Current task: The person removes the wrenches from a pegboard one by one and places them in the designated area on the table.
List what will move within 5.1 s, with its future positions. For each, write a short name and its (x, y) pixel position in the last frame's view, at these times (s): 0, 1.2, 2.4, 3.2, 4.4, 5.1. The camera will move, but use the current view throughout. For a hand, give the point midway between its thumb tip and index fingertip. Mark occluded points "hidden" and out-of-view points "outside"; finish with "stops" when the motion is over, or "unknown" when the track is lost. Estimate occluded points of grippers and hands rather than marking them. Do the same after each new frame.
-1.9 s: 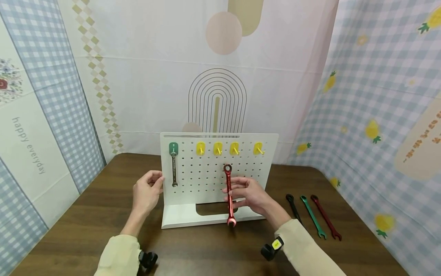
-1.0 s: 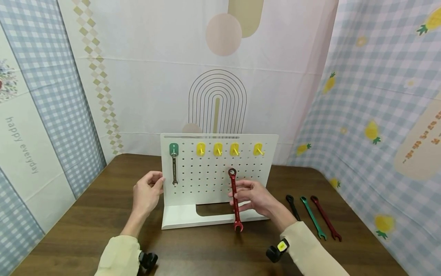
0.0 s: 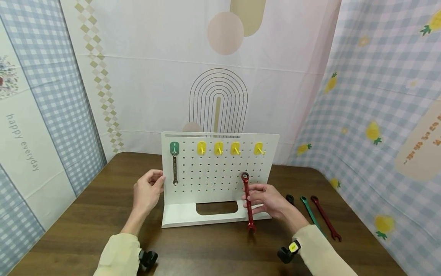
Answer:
red combination wrench: (248, 203) (257, 205) (267, 206) (276, 208) (281, 215) (282, 215)
right hand: (247, 193) (255, 195) (266, 194) (273, 199) (282, 206) (283, 207)

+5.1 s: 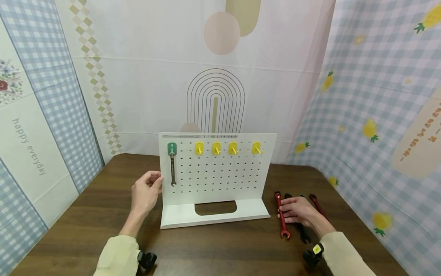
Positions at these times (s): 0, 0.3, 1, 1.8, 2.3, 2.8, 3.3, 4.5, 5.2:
right hand: (281, 206) (282, 206) (284, 205) (290, 200) (294, 198) (281, 186) (267, 184) (235, 177) (223, 177)

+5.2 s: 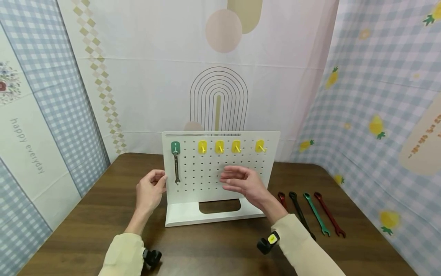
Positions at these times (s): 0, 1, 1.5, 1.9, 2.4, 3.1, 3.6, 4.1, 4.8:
right hand: (226, 175) (210, 173) (199, 171) (193, 170) (186, 169) (178, 169) (174, 174) stops

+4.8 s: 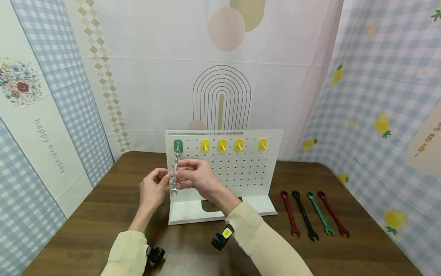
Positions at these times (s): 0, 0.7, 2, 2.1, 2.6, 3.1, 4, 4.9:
small silver wrench: (176, 172) (180, 172) (205, 186) (206, 187) (215, 188) (224, 190) (242, 191) (266, 194)
right hand: (176, 171) (180, 169) (205, 178) (206, 178) (215, 178) (224, 179) (242, 181) (265, 184)

